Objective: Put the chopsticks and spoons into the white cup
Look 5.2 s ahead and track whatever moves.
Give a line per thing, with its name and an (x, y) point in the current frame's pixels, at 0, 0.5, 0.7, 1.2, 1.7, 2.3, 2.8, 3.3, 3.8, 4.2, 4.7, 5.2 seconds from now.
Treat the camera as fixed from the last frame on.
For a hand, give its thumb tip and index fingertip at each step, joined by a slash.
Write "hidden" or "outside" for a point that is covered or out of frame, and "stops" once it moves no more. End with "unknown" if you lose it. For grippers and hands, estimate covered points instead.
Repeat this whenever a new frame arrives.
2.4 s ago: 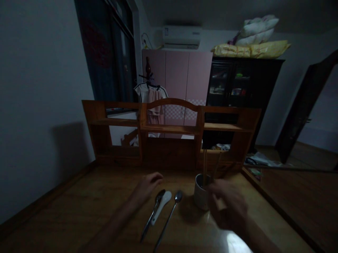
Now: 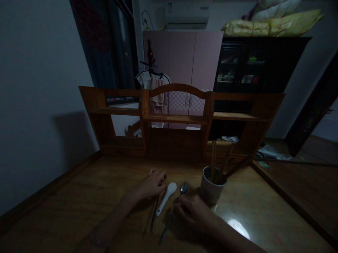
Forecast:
short metal spoon: (156, 205) (150, 200) (151, 200) (152, 200) (157, 194) (155, 194) (158, 198) (159, 195) (169, 179) (228, 153) (215, 174) (213, 172)
left hand: (163, 184)/(165, 181) (162, 177)/(164, 177) (163, 177)/(164, 177) (163, 177)/(164, 178) (169, 174)/(171, 170) (170, 183)/(175, 178) (171, 185)/(177, 185) (159, 169)/(161, 170) (156, 164)/(158, 167) (156, 164)/(159, 167) (161, 168)/(162, 171) (161, 168)/(163, 171)
right hand: (177, 207)/(177, 211) (181, 197)/(180, 200) (182, 195)/(179, 193) (182, 197)/(178, 194) (181, 197)/(177, 180) (179, 201)/(176, 181) (181, 197)/(175, 193) (181, 197)/(177, 197) (192, 187)/(193, 178) (247, 135)/(245, 137) (205, 153)/(213, 160) (203, 147)/(212, 155)

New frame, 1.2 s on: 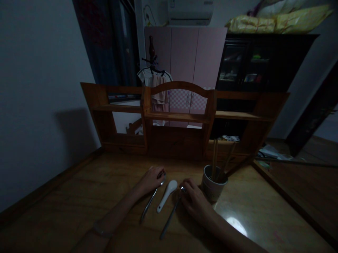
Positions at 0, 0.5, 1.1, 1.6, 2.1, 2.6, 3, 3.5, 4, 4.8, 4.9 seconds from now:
short metal spoon: (153, 197) (158, 191) (156, 191) (159, 195) (160, 192) (171, 177) (232, 152) (217, 174) (214, 172) stops
left hand: (164, 175)/(165, 176) (170, 171)/(172, 168) (171, 181)/(176, 176) (172, 182)/(178, 183) (160, 166)/(163, 168) (157, 161)/(159, 165) (158, 162)/(160, 165) (162, 166)/(163, 169) stops
right hand: (182, 194)/(179, 192) (182, 194)/(179, 178) (180, 199)/(177, 179) (182, 195)/(176, 191) (182, 194)/(178, 195) (194, 185)/(194, 177) (251, 134)/(248, 136) (206, 152)/(214, 158) (205, 146)/(214, 154) (206, 145)/(210, 154) (206, 147)/(209, 156)

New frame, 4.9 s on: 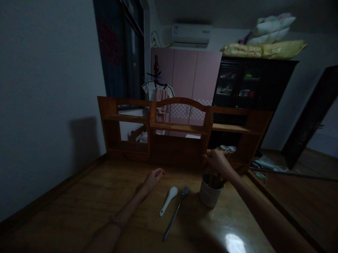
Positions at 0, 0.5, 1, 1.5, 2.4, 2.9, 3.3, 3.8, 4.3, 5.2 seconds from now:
left hand: (164, 172)/(165, 175) (164, 172)/(165, 175) (163, 170)/(165, 175) (166, 173)/(162, 179) (167, 179)/(160, 184) (166, 183)/(162, 187) (166, 183)/(163, 187) (166, 180)/(164, 186) (162, 181)/(162, 184) (161, 181)/(162, 185)
right hand: (204, 156)/(207, 164) (204, 156)/(205, 165) (186, 200)/(178, 194) (181, 201)/(174, 194) (182, 199)/(176, 196) (185, 196)/(180, 187) (184, 198)/(183, 187) (188, 203)/(182, 190) (184, 196)/(178, 193) (184, 198)/(180, 192)

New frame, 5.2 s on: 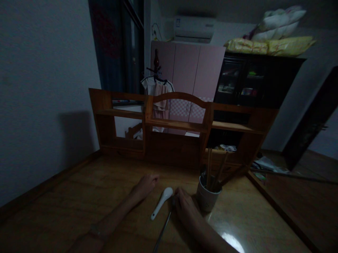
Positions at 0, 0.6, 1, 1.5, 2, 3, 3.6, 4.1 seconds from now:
long metal spoon: (166, 223) (166, 222) (166, 222) (167, 221) (166, 222) (193, 207) (234, 168) (216, 179)
right hand: (178, 200)/(174, 193) (178, 201)/(174, 194) (178, 200)/(174, 198) (178, 199)/(174, 198) (178, 198)/(173, 197) (214, 185)/(211, 181) (261, 152)/(260, 144) (219, 163)/(218, 159)

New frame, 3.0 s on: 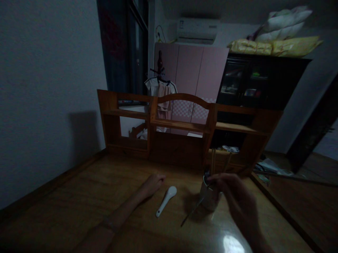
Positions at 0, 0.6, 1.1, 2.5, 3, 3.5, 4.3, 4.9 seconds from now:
long metal spoon: (199, 203) (238, 166) (221, 177) hidden hidden hidden hidden hidden
left hand: (162, 181)/(162, 185) (162, 182)/(162, 186) (161, 182)/(162, 186) (161, 183)/(162, 187) (161, 182)/(163, 187) (171, 186)/(167, 189) (173, 185)/(167, 192) (174, 187)/(166, 191)
right hand: (219, 183)/(215, 179) (265, 152)/(265, 144) (223, 162)/(222, 158) (203, 177)/(198, 168) (182, 204)/(180, 203) (176, 199)/(174, 199) (174, 202)/(169, 198) (174, 203)/(169, 195)

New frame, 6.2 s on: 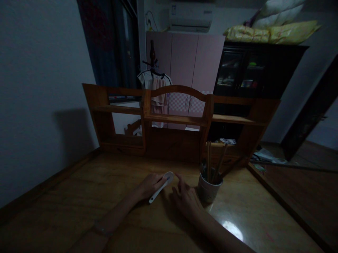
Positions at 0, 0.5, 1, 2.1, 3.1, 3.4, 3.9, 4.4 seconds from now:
white ceramic spoon: (162, 186) (165, 179) (167, 187) (168, 185) (213, 181) (234, 168) (216, 178) (212, 179)
left hand: (168, 178)/(164, 186) (168, 175)/(169, 179) (165, 181)/(167, 181) (166, 177)/(162, 186) (159, 166)/(160, 174) (163, 170)/(163, 177) (162, 174)/(162, 179) (163, 174)/(164, 179)
right hand: (176, 191)/(176, 175) (176, 192)/(176, 174) (174, 197)/(171, 177) (174, 188)/(174, 195) (231, 182)/(227, 172) (248, 167)/(241, 160) (216, 174)/(214, 174) (214, 180)/(210, 179)

